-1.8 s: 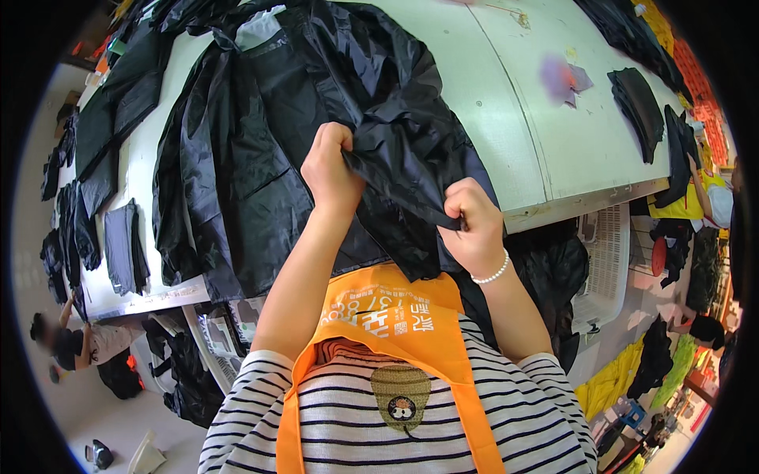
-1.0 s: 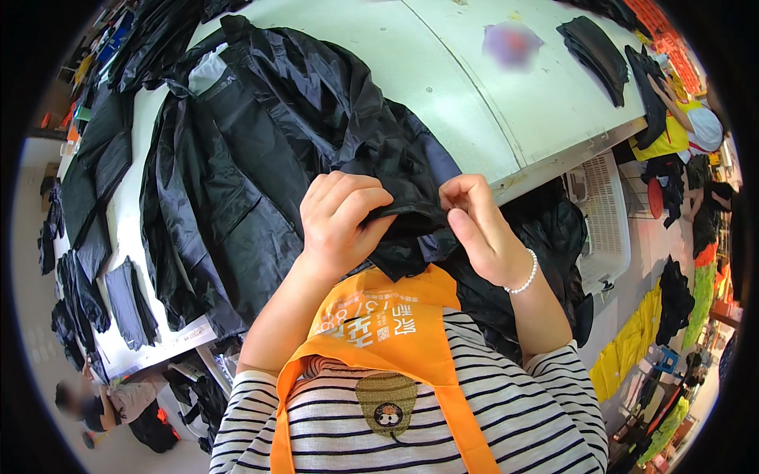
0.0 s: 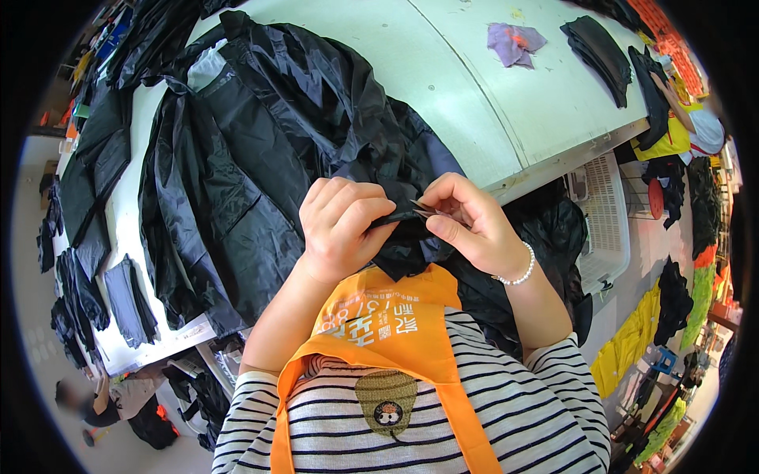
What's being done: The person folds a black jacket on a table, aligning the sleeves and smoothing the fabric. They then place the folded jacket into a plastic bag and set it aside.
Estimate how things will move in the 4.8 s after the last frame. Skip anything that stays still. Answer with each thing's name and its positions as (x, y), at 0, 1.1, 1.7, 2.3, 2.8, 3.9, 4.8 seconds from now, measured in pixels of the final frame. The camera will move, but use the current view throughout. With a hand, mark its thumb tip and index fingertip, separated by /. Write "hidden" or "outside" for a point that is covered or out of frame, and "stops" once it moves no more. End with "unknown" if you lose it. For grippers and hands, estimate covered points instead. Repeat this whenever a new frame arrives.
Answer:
black jacket: (287, 168) (273, 184) (190, 244) (252, 224) (262, 232) stops
pink thread snips: (427, 210) (526, 94) stops
left hand: (391, 214)/(385, 205) (294, 273)/(309, 276) (123, 332)/(127, 316) (284, 285)/(292, 292) (290, 283)/(300, 287) (279, 299)/(288, 294) (287, 296)/(292, 298)
right hand: (425, 224)/(425, 209) (320, 245)/(321, 221) (472, 62)/(475, 70) (293, 280)/(312, 289) (294, 304)/(302, 299) (293, 308)/(294, 313) (291, 307)/(295, 311)

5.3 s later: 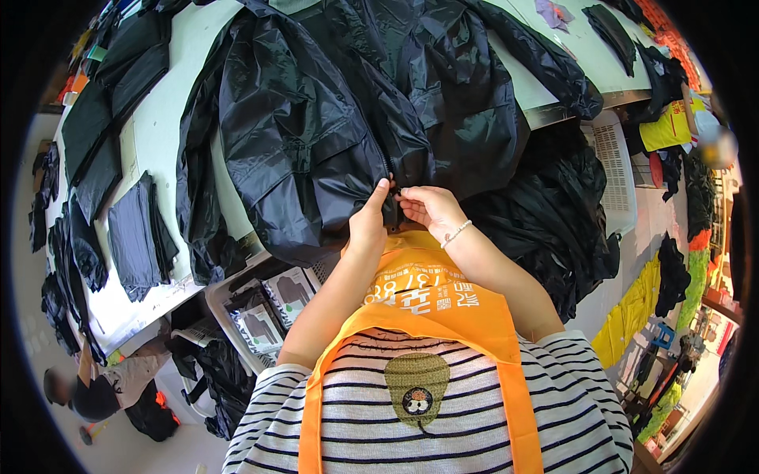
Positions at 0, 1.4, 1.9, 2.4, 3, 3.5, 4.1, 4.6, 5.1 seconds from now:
black jacket: (371, 104) (358, 126) (344, 105) (329, 103) (319, 96) (353, 78) (357, 49) (354, 47) (350, 48)
pink thread snips: (566, 50) (566, 50) (566, 50) (566, 50) (566, 50) (566, 50) (554, 46) outside outside
left hand: (382, 180)/(388, 178) (411, 274)/(410, 289) (314, 88)/(310, 100) (308, 65)/(297, 77) (292, 53)/(297, 66) (345, 3)/(322, 5) (324, 7)/(324, 8) (336, 3)/(330, 3) outside
right hand: (406, 189)/(403, 192) (317, 19)/(321, 17) (326, 46)/(330, 44) (314, 54)/(315, 53) (298, 58)/(305, 55) (306, 54)/(311, 55) (553, 56)/(556, 55) outside outside

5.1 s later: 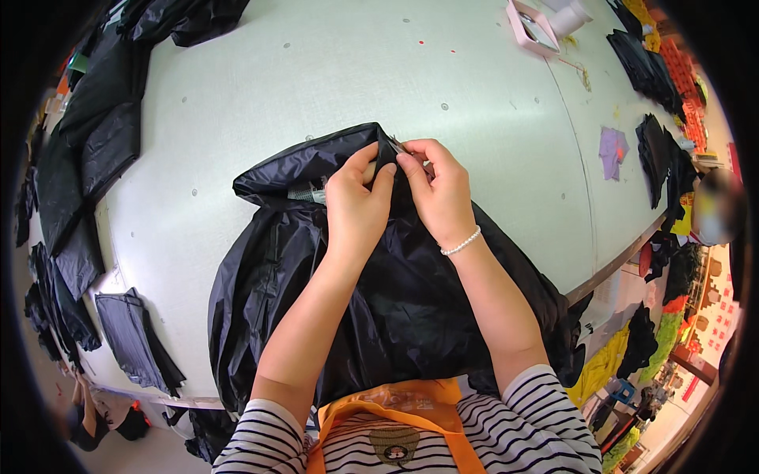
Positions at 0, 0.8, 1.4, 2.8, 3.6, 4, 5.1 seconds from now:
black jacket: (391, 290) (356, 292) (355, 304) (351, 276) (339, 266) (340, 272) (366, 307)
pink thread snips: (403, 150) (534, 185) (572, 200) stops
left hand: (389, 166)/(383, 148) (342, 329)/(321, 340) (346, 343)/(341, 354) (261, 317)/(228, 303) (334, 290)/(315, 303) (334, 299)/(333, 315) (363, 377)/(369, 371)
right hand: (401, 157)/(408, 153) (555, 182)/(561, 171) (367, 347)/(375, 344) (435, 246)/(448, 208) (361, 301)/(368, 296) (343, 319)/(348, 308) (419, 385)/(430, 376)

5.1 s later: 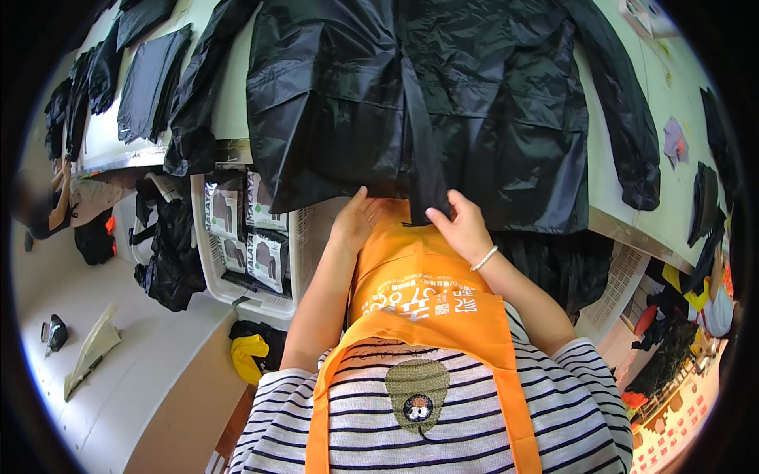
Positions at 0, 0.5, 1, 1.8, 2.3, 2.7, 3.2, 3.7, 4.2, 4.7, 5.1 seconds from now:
black jacket: (415, 95) (418, 94) (418, 84) (412, 64) (422, 186) (483, 317) (582, 392) (422, 44) (391, 48) (391, 47) (404, 69)
left hand: (364, 189)/(372, 191) (385, 215)/(391, 226) (381, 211)/(388, 209) (370, 153)/(356, 174) unknown
right hand: (428, 211)/(445, 210) (404, 220)/(404, 210) (403, 231)/(395, 214) (563, 82)/(559, 67) (510, 123)/(496, 134) (445, 65)/(432, 64) (678, 302)/(688, 275) unknown

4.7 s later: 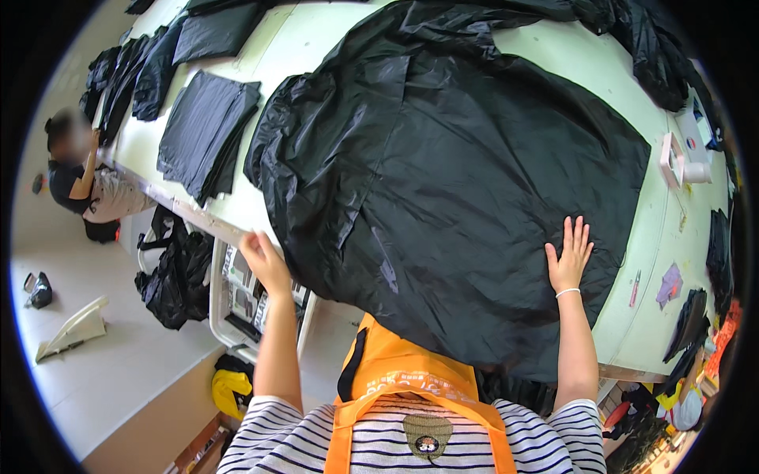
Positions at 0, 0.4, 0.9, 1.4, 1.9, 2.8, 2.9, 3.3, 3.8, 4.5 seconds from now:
black jacket: (451, 190) (451, 196) (464, 195) (475, 196) (487, 157) (510, 206) (502, 208) (491, 227) (463, 218) (502, 233)
left hand: (262, 235)/(256, 233) (297, 287)/(295, 282) (271, 143)/(246, 130) (419, 13)/(383, 3) outside (358, 220)/(339, 190) (360, 216)/(341, 187) (333, 223)/(320, 206) (305, 277)/(306, 270) (227, 199)/(235, 194)

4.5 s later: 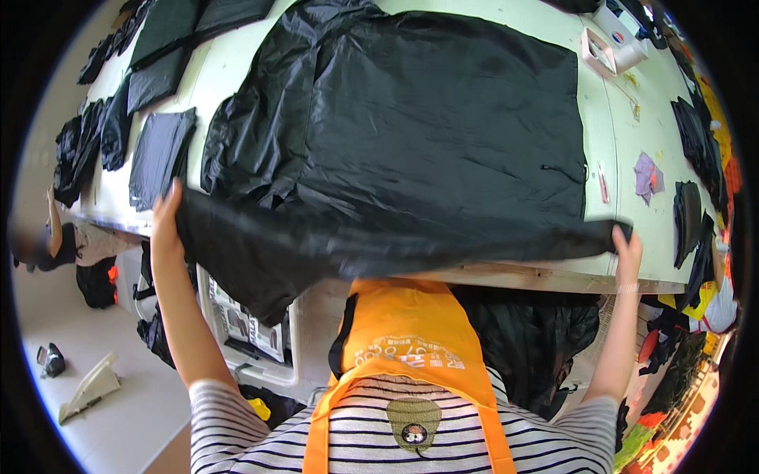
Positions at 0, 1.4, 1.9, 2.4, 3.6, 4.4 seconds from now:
black jacket: (409, 148) (391, 142) (410, 136) (429, 126) (422, 129) (420, 170)
left hand: (175, 182)/(184, 182) (229, 175)/(223, 181) (230, 175)/(226, 180) (396, 163)/(399, 132) (301, 46)/(279, 41) (255, 217)/(245, 180)
right hand: (614, 228)/(614, 224) (300, 277)/(308, 280) (552, 191)/(572, 194) (589, 214)/(583, 223) (518, 55)/(519, 48) (531, 230)/(526, 207)

